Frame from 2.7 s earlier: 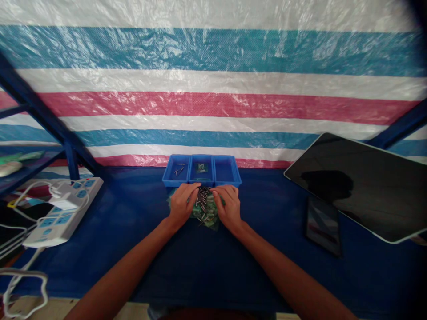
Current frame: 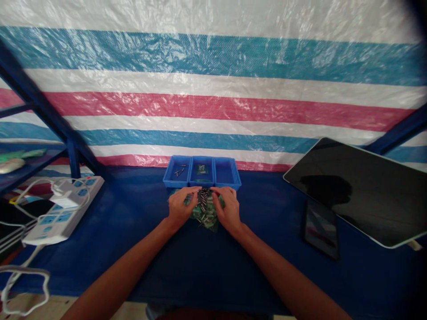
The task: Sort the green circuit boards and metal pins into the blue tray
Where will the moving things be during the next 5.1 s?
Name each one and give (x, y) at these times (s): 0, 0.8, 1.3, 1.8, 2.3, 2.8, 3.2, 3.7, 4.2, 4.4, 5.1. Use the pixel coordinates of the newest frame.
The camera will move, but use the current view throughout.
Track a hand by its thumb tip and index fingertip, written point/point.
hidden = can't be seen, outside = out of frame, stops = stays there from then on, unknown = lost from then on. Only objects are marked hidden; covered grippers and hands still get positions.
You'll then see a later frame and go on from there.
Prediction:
small metal pin: hidden hidden hidden (205, 193) (199, 192) (187, 181) (178, 173) stops
left hand: (196, 194)/(200, 192) (200, 195)/(201, 192) (198, 196)/(200, 192) (200, 195)/(199, 194) (197, 195)/(198, 195) (184, 178)/(183, 174) (195, 192)/(191, 191) (200, 197)/(198, 196) stops
right hand: (215, 196)/(210, 191) (215, 196)/(209, 192) (209, 201)/(205, 198) (214, 197)/(211, 198) (214, 196)/(210, 193) stops

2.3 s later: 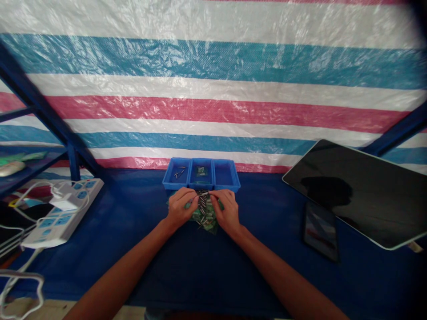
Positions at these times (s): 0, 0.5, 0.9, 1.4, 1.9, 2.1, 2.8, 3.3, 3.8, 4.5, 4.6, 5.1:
small metal pin: (198, 195) (186, 183) (178, 175) stops
left hand: (196, 197)/(198, 197) (183, 181)/(182, 176) (195, 195)/(191, 193) (199, 199)/(198, 198) (198, 198)/(197, 199) (198, 198)/(197, 199) (199, 199)/(198, 200) (197, 196)/(199, 196) stops

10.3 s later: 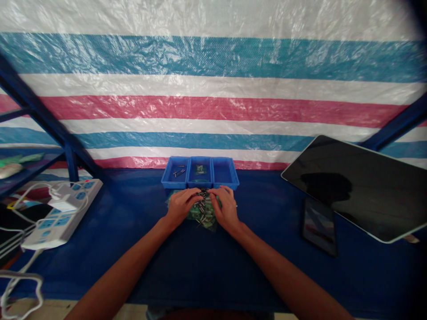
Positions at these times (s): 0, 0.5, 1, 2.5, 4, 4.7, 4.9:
left hand: (201, 198)/(201, 192) (199, 197)/(201, 190) (200, 198)/(202, 191) (198, 196)/(200, 193) (196, 194)/(198, 193) stops
right hand: (213, 197)/(207, 195) (205, 201)/(202, 200) (203, 203)/(201, 202) (210, 196)/(207, 196) (216, 191)/(214, 188) (211, 195)/(210, 195) (212, 193)/(210, 188)

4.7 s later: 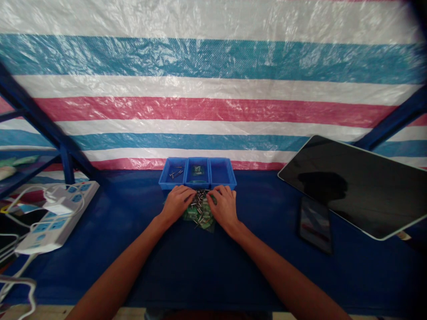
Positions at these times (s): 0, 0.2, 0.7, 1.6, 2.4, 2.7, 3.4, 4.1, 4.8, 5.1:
left hand: (195, 195)/(197, 195) (193, 194)/(196, 191) (192, 196)/(196, 193) (195, 195)/(198, 194) (195, 196)/(197, 195) (197, 197)/(198, 195) (195, 197)/(197, 195) (192, 190)/(196, 185) (194, 193)/(200, 184) (190, 194)/(197, 186)
right hand: (209, 195)/(208, 196) (210, 194)/(208, 189) (208, 196)/(205, 194) (209, 195)/(207, 190) (208, 196)/(205, 194) (208, 196)/(206, 195) (207, 196)/(205, 195) (213, 194)/(207, 189) (218, 191)/(212, 187) (214, 195)/(207, 191)

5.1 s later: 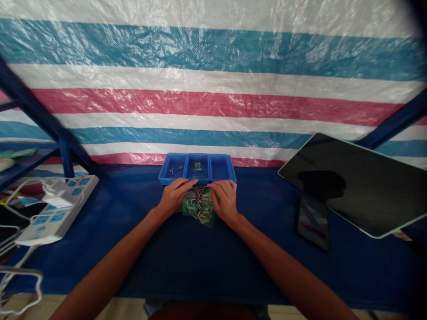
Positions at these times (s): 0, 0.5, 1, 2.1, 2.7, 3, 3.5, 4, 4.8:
small metal pin: hidden hidden hidden hidden (198, 192) (190, 221) stops
small metal pin: hidden hidden hidden hidden hidden (200, 188) (173, 168) stops
left hand: (190, 190)/(197, 182) (193, 192)/(197, 185) (187, 180)/(192, 173) (192, 189)/(197, 183) (195, 192)/(197, 185) (197, 192)/(199, 189) (176, 173)/(175, 170) (192, 185)/(194, 183) (197, 192)/(198, 191)

